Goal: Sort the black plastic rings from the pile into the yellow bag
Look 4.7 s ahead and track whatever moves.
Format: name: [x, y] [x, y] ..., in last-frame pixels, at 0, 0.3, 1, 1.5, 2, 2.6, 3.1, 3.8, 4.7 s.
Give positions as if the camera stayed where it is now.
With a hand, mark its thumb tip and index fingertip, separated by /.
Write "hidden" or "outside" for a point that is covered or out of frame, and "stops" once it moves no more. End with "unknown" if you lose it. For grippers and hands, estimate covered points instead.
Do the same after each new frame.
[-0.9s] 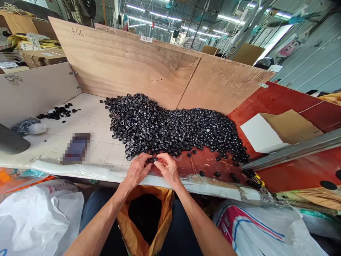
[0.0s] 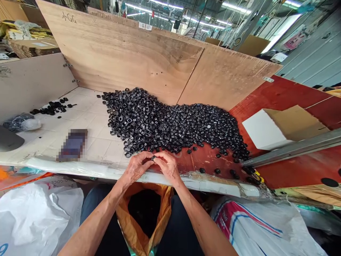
black plastic ring: [151, 158] [151, 158] [152, 158] [151, 157] [152, 159] [148, 180] hidden hidden hidden
left hand: [152, 161]/[153, 158] [152, 160]/[153, 158] [150, 160]/[152, 157] [149, 159]/[151, 157] [151, 163]/[154, 161] [144, 183]/[151, 178] [149, 156]/[148, 153] [149, 159]/[150, 153] [154, 158]/[152, 155]
right hand: [155, 158]/[153, 158] [155, 159]/[154, 158] [155, 157]/[154, 163] [155, 159]/[156, 164] [154, 161]/[153, 162] [149, 181]/[151, 187] [156, 153]/[156, 150] [155, 157]/[156, 155] [156, 157]/[154, 154]

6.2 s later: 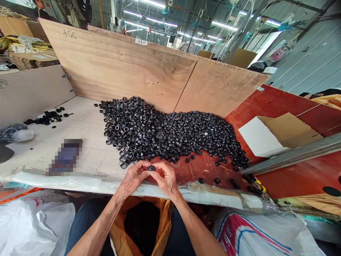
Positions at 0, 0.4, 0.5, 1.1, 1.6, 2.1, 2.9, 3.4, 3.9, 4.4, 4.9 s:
black plastic ring: [150, 168] [150, 167] [151, 167] [149, 165] [148, 167] [148, 167] [147, 170] [144, 171] [141, 172] [143, 167] [147, 167]
left hand: [151, 172]/[151, 168] [149, 170]/[153, 165] [149, 170]/[155, 165] [148, 172]/[154, 168] [148, 170]/[149, 164] [148, 170]/[148, 166] [148, 174]/[150, 167] [146, 179]/[147, 172] [146, 172]/[145, 168] [148, 169]/[147, 164] [150, 171]/[150, 166]
right hand: [152, 171]/[152, 170] [154, 169]/[156, 168] [154, 169]/[156, 168] [157, 168]/[156, 165] [156, 170]/[155, 165] [155, 169]/[155, 164] [153, 173]/[152, 168] [124, 158]/[121, 162] [137, 156]/[135, 158] [173, 166]/[172, 163] [162, 165]/[162, 165]

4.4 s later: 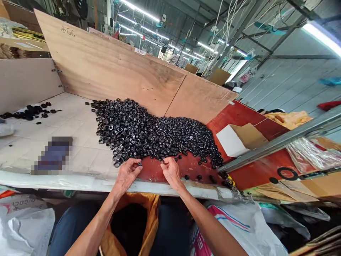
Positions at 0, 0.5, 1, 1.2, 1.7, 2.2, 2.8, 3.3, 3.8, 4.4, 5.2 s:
black plastic ring: [137, 165] [141, 165] [144, 165] [145, 166] [144, 166] [144, 167] [145, 166] [143, 164] [144, 164] [145, 167] [142, 198]
black plastic cap: hidden [154, 162] [148, 165] [147, 166] [145, 166] [145, 167] [146, 166] [144, 164] [145, 164] [145, 167] hidden
left hand: [142, 167]/[141, 163] [144, 169]/[143, 164] [144, 169]/[144, 163] [145, 170]/[145, 165] [146, 169]/[146, 166] [146, 171]/[146, 167] [145, 169]/[144, 166] [144, 168]/[144, 164] [144, 169]/[144, 165] [144, 170]/[145, 167] [139, 200]/[146, 197]
right hand: [163, 165]/[163, 163] [154, 164]/[154, 164] [149, 168]/[146, 164] [147, 169]/[146, 164] [146, 167]/[146, 169] [148, 167]/[145, 170] [148, 168]/[147, 168] [149, 168]/[143, 164] [147, 166]/[148, 174] [148, 169]/[146, 169] [140, 191]/[145, 201]

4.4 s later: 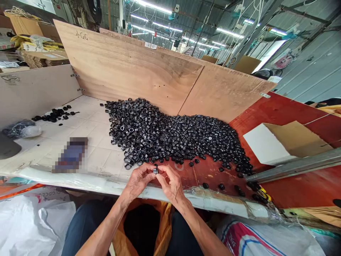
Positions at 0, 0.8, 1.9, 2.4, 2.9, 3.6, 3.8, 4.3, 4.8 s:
black plastic ring: [156, 171] [152, 206] hidden hidden hidden hidden hidden hidden hidden
black plastic cap: hidden hidden [155, 169] [148, 173] stops
left hand: [155, 174]/[156, 171] [149, 208]/[157, 206] [142, 175]/[142, 170] [145, 178]/[143, 171] [145, 178]/[145, 173] stops
right hand: [159, 173]/[157, 173] [150, 198]/[156, 209] [154, 172]/[154, 169] [149, 177]/[149, 173] [150, 177]/[147, 172] [149, 176]/[148, 176] [150, 178]/[148, 175] [149, 177]/[147, 172] [151, 175]/[152, 184]

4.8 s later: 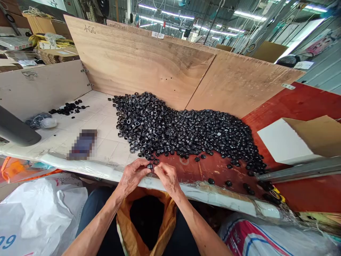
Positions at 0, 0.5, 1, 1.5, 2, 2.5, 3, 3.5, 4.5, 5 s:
left hand: [149, 169]/[149, 165] [149, 170]/[148, 167] [157, 196]/[158, 194] [157, 173]/[154, 173] [155, 171]/[153, 165] [155, 170]/[156, 168] [152, 170]/[153, 166] [152, 171]/[151, 164] [156, 170]/[155, 165] [157, 169]/[156, 166]
right hand: [155, 167]/[156, 175] [152, 171]/[151, 168] [198, 178]/[200, 171] [187, 156]/[200, 150] [162, 153]/[171, 144] [167, 160]/[166, 157] [161, 164]/[160, 164] [158, 170]/[157, 168] [160, 167]/[158, 165] [159, 166]/[159, 168]

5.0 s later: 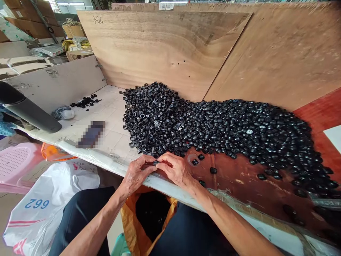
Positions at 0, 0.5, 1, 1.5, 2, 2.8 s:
black plastic ring: [155, 163] [156, 163] [155, 162] [155, 162] [155, 181] hidden
black plastic cap: [156, 163] [157, 163] [156, 162] [156, 162] [156, 181] hidden
left hand: [156, 167]/[155, 163] [156, 166]/[155, 162] [156, 166]/[155, 163] [155, 166]/[154, 162] [155, 181]/[157, 179] [154, 161]/[155, 156]
right hand: [159, 163]/[158, 165] [159, 164]/[158, 164] [159, 161]/[160, 169] [158, 166]/[158, 166] [159, 173]/[164, 177] [165, 160]/[161, 157]

